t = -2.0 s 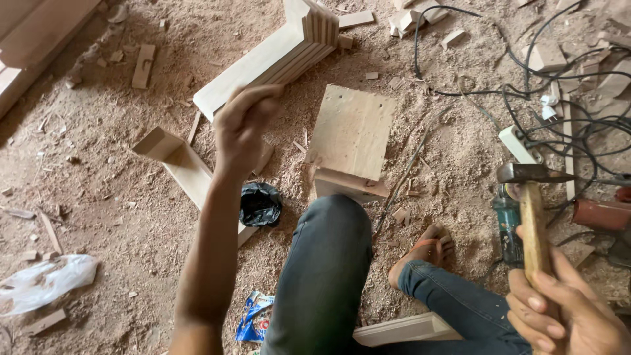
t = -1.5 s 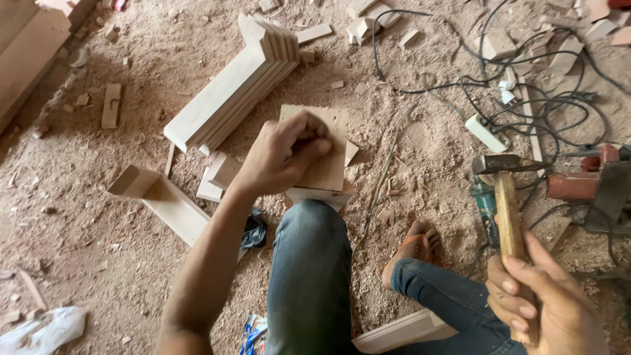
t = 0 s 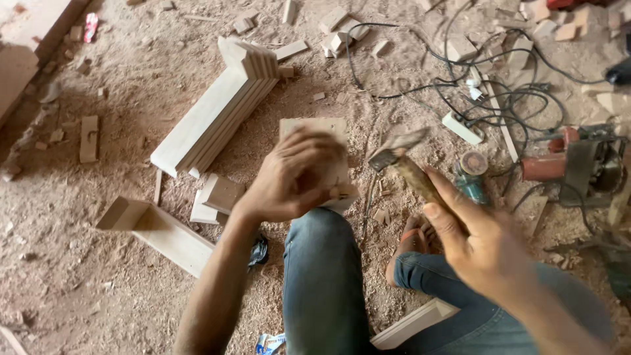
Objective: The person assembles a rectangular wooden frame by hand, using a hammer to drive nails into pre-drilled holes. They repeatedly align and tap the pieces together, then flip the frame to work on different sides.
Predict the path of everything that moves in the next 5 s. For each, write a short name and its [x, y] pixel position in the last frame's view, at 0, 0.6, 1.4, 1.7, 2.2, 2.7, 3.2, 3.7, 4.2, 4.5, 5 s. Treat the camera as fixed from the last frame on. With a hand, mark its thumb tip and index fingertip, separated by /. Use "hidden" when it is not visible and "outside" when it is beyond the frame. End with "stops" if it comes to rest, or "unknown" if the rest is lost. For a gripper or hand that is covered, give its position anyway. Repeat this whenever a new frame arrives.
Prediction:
wooden-handled hammer: [414, 176] [377, 223] [374, 216] [389, 209] [442, 138] [371, 197] [362, 194] [379, 184] [377, 185] [370, 187] [370, 191]
rectangular wooden frame: [315, 163] [325, 167] [328, 166] [325, 166] [324, 167] [326, 166] [319, 171] [316, 164] stops
left hand: [339, 197]/[340, 160] [327, 210]/[359, 153] [325, 207]/[357, 159] [326, 206]/[355, 164] [333, 201]/[359, 163] [338, 202]/[359, 167] [347, 211]/[358, 166] [243, 243]/[243, 242] [243, 248]/[243, 252] [232, 237]/[234, 232] [286, 191]/[284, 183]
right hand: [427, 217]/[424, 176] [377, 252]/[384, 220] [369, 253]/[377, 220] [404, 245]/[405, 211] [439, 194]/[422, 165] [431, 217]/[414, 201] [407, 233]/[385, 196] [406, 222]/[388, 183] [401, 222]/[389, 186] [396, 225]/[384, 186] [393, 227]/[383, 186]

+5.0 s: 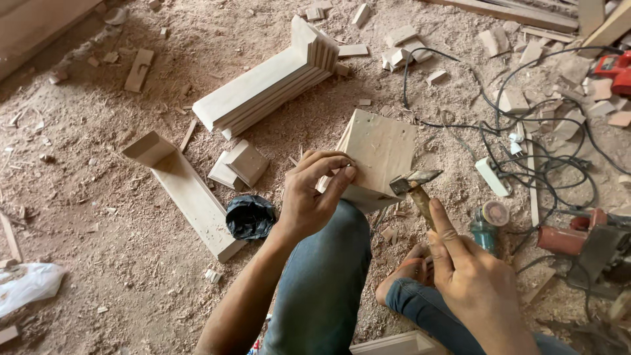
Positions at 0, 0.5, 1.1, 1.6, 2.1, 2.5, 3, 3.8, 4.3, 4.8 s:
wooden-handled hammer: [421, 199] [458, 165] [401, 164] [402, 168] [578, 118] [613, 94] [374, 182] [396, 188] [423, 226] [441, 209]
rectangular wooden frame: [373, 160] [373, 160] [373, 160] [373, 160] [364, 161] [363, 161] [365, 170] [370, 176] [380, 180] [361, 171]
left hand: [351, 170]/[351, 162] [356, 177]/[357, 168] [352, 171]/[353, 161] [346, 191]/[325, 115] [346, 194]/[343, 108] [344, 194]/[342, 109] [345, 195]/[345, 112] [349, 208]/[348, 119] [374, 222]/[365, 126] [386, 206]/[372, 122]
right hand: [431, 240]/[437, 199] [454, 219]/[458, 173] [426, 207]/[421, 165] [421, 212]/[422, 171] [444, 200]/[437, 161] [438, 194]/[433, 174] [423, 214]/[404, 177] [422, 230]/[417, 194] [420, 243]/[427, 225] [420, 219]/[424, 209]

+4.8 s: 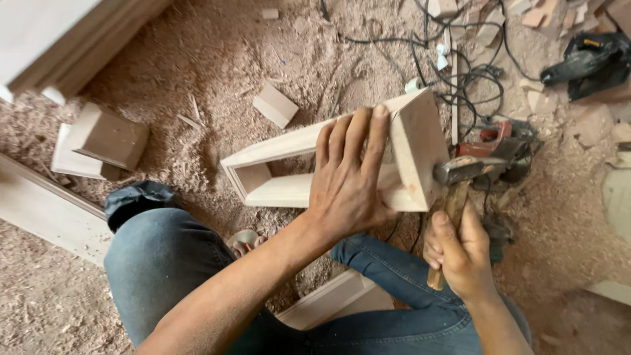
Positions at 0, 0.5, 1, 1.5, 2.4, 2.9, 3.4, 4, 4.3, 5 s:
wooden-handled hammer: [457, 197] [457, 201] [435, 241] [399, 238] [475, 193] [378, 196] [356, 216] [339, 229] [337, 232] [407, 230]
rectangular wooden frame: [345, 160] [347, 162] [325, 195] [325, 201] [263, 189] [168, 235] [168, 219] [161, 213] [167, 218] [307, 211]
left hand: [389, 202]/[375, 110] [387, 215]/[361, 116] [350, 240]/[276, 152] [343, 247]/[269, 156] [255, 222]/[197, 161] [28, 261]/outside outside outside outside [270, 175]/[214, 150]
right hand: [436, 214]/[434, 196] [443, 227]/[434, 219] [422, 260]/[422, 240] [413, 262]/[414, 233] [464, 221]/[462, 177] [387, 223]/[376, 182] [376, 238]/[366, 202] [374, 244]/[355, 210] [374, 241]/[355, 208] [428, 254]/[425, 222]

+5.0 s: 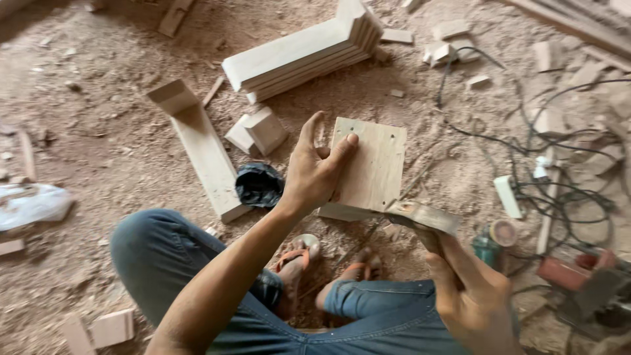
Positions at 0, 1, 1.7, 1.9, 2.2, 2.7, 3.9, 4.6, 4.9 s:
wooden-handled hammer: [429, 233] [382, 208] [448, 217] [449, 214] [434, 212] [421, 214] [440, 252] [427, 240] [436, 259]
rectangular wooden frame: [362, 172] [375, 174] [274, 157] [266, 158] [268, 151] [277, 146] [399, 196] [399, 202] [399, 208]
left hand: [352, 139]/[329, 120] [370, 148]/[356, 121] [208, 101]/[210, 95] [193, 93]/[198, 88] [197, 83]/[205, 77] [217, 73]/[224, 70] [418, 158]/[403, 146] [415, 171]/[399, 152] [420, 173]/[404, 150]
right hand: [438, 262]/[446, 233] [407, 250]/[400, 223] [444, 238]/[458, 209] [439, 237]/[452, 204] [429, 236]/[437, 205] [419, 236]/[424, 204] [440, 275]/[447, 244] [443, 281]/[441, 250] [444, 297]/[451, 265]

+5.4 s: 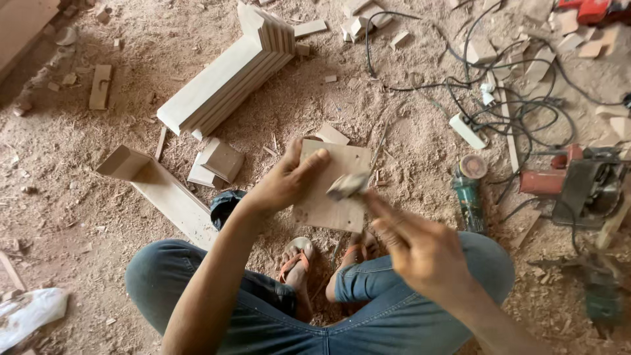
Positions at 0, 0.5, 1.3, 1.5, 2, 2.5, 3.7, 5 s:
wooden-handled hammer: [361, 194] [413, 176] [382, 185] [383, 185] [395, 174] [408, 176] [400, 187] [447, 161]
rectangular wooden frame: [331, 187] [272, 158] [251, 151] [256, 149] [274, 134] [298, 154] [257, 211] [268, 210]
left hand: [321, 153]/[300, 139] [200, 117]/[197, 106] [155, 113]/[161, 110] [161, 110]/[167, 107] [259, 134]/[266, 148] [294, 133]/[287, 159] [266, 191]/[258, 212] [207, 208]/[210, 210]
right hand: [380, 228]/[373, 197] [413, 204]/[417, 173] [383, 206]/[382, 185] [384, 207]/[383, 186] [395, 198]/[398, 177] [406, 199]/[410, 181] [402, 212]/[406, 189] [454, 186]/[450, 167]

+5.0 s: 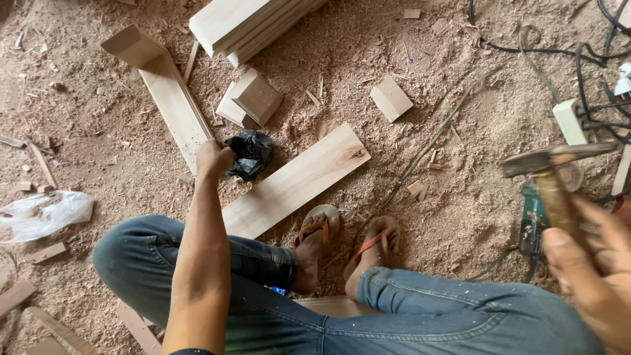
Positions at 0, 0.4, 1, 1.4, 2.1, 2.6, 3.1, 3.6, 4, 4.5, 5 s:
wooden-handled hammer: [554, 192] [477, 170] [408, 151] [360, 130] [425, 161] [363, 146] [389, 152] [360, 144] [372, 156] [435, 173] [425, 177]
left hand: [229, 151]/[231, 152] [337, 135]/[333, 136] [346, 127]/[342, 124] [346, 132]/[342, 126] [316, 132]/[314, 135] [319, 132]/[315, 133] [315, 133]/[312, 135] [288, 133]/[288, 131] [250, 151]/[248, 149] [258, 128]/[253, 135] [377, 139]/[373, 139]
right hand: [549, 237]/[554, 200] [463, 192]/[467, 184] [405, 171]/[408, 147] [371, 152]/[377, 127] [393, 152]/[389, 133] [379, 163]/[374, 143] [377, 159]/[381, 134] [370, 172]/[372, 146] [377, 180]/[384, 157] [426, 194]/[441, 174] [422, 199]/[432, 180]

